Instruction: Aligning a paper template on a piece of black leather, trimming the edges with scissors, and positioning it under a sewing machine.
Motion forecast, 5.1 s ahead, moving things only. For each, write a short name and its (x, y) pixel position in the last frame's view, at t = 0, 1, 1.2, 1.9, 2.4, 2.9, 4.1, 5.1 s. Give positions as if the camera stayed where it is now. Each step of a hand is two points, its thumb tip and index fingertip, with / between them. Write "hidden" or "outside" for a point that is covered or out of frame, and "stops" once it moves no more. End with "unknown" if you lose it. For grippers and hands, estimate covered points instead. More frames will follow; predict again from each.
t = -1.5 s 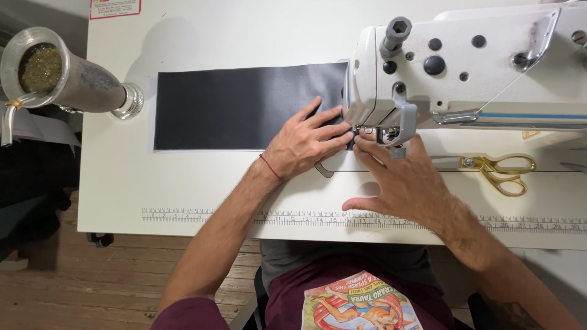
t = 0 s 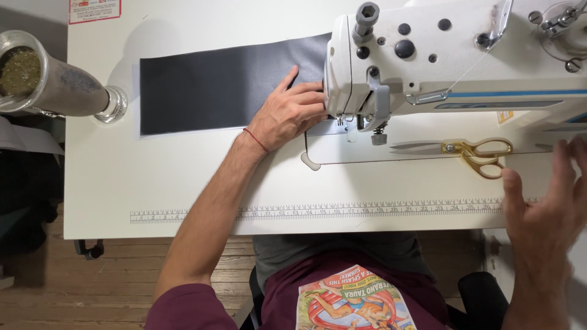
black leather strip with attached white panel: (234, 89) (232, 83) (232, 85) (239, 139) (215, 169) (213, 167) (196, 183) (229, 187)
gold-handled scissors: (459, 148) (459, 147) (457, 151) (436, 184) (302, 179) (282, 137) (193, 119) (370, 189)
left hand: (326, 115)/(325, 115) (321, 108)/(329, 103) (325, 80)/(321, 44) (294, 73)/(269, 69) (194, 102)/(189, 105) (175, 96)/(176, 94) (91, 135)/(104, 143) (204, 251)/(209, 241)
right hand: (507, 171)/(559, 144) (498, 171)/(485, 156) (484, 180)/(485, 154) (457, 213)/(449, 184) (330, 182)/(298, 204) (293, 148)/(284, 160) (195, 130)/(196, 144) (387, 216)/(391, 202)

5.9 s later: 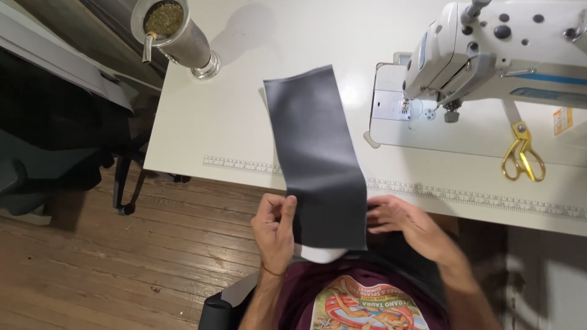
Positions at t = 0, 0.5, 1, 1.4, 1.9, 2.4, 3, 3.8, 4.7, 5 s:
black leather strip with attached white panel: (317, 158) (303, 225) (362, 149) (372, 138) (326, 155) (326, 139) (325, 138) (320, 133) stops
left hand: (290, 197)/(289, 211) (232, 237)/(233, 259) (283, 162)/(293, 148) (423, 198)/(442, 157) (405, 193)/(400, 155) (394, 186)/(401, 142) (399, 171)/(410, 140) (403, 168)/(404, 118) (402, 166)/(413, 115) (402, 166)/(413, 116)
right hand: (395, 202)/(370, 201) (402, 194)/(390, 189) outside/(575, 139) (515, 112)/(504, 128) (465, 166)/(479, 141) (398, 187)/(415, 130) (394, 171)/(414, 126) (399, 163)/(415, 115) stops

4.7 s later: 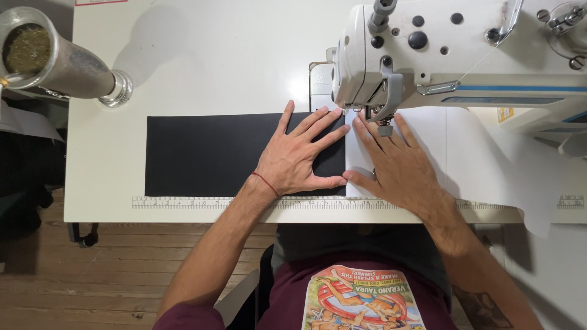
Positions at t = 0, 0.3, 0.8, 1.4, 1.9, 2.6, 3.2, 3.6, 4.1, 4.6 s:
black leather strip with attached white panel: (255, 154) (254, 155) (257, 155) (255, 156) (252, 154) (253, 153) (254, 155) (254, 152) (253, 145) (252, 137)
left hand: (348, 182)/(352, 125) (348, 182)/(352, 126) (352, 181)/(354, 134) (351, 189)/(351, 133) (350, 187)/(351, 131) (351, 189)/(352, 133) (350, 183)/(353, 135) (346, 181)/(350, 138) (346, 173)/(351, 130) (345, 166)/(352, 129)
right hand: (346, 175)/(355, 122) (345, 174)/(354, 122) (347, 168)/(353, 122) (463, 171)/(486, 137) (539, 178)/(568, 148) (533, 175)/(560, 147) (342, 164)/(354, 124) (342, 172)/(357, 123) (347, 165)/(361, 116) (345, 161)/(360, 112)

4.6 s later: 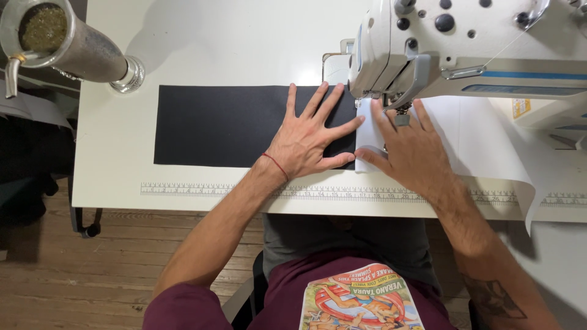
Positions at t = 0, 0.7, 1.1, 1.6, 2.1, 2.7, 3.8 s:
black leather strip with attached white panel: (262, 126) (265, 126) (266, 119) (267, 116) (266, 112) (265, 106) (266, 90)
left hand: (355, 157)/(363, 120) (349, 154)/(354, 134) (344, 149)/(354, 139) (338, 153)/(358, 142) (337, 147)/(358, 136) (342, 144)/(347, 135) (336, 123)/(347, 122)
right hand: (354, 153)/(371, 104) (365, 155)/(355, 130) (366, 152)/(358, 127) (375, 156)/(356, 134) (377, 150)/(358, 127) (380, 158)/(359, 133) (374, 146)/(368, 120)

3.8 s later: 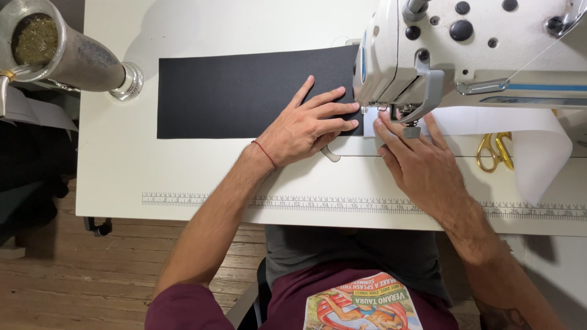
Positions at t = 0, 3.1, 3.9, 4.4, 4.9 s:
black leather strip with attached white panel: (268, 95) (257, 67) (270, 63) (301, 115) (248, 131)
gold-handled scissors: (493, 145) (493, 145) outside outside (371, 290)
left hand: (342, 129)/(354, 128) (335, 104)/(351, 94) (362, 72)/(356, 36) (339, 29)/(310, 32) (224, 59)/(204, 79)
right hand: (383, 153)/(377, 125) (557, 187)/(559, 174) (529, 198)/(537, 182) (546, 227)/(566, 196) (392, 240)/(363, 241)

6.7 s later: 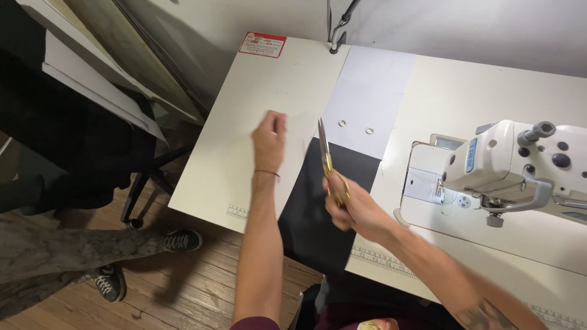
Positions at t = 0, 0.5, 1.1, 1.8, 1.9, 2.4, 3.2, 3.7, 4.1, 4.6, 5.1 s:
black leather strip with attached white panel: (330, 174) (330, 174) (337, 197) (370, 283) (357, 271) (355, 216) (296, 297) hidden hidden hidden hidden
gold-handled scissors: (328, 167) (486, 284) (581, 255) (576, 250) (577, 252) (582, 255) hidden hidden hidden hidden hidden
left hand: (284, 117)/(285, 123) (241, 92)/(233, 99) (329, 172)/(322, 147) (358, 273)/(349, 222) (345, 252)/(331, 206) (312, 185)/(277, 173) outside outside outside unknown
right hand: (336, 172)/(323, 189) (477, 312)/(475, 302) (569, 282)/(581, 263) (568, 281)/(586, 255) (569, 280)/(586, 254) (497, 288)/(495, 266) outside outside outside outside outside

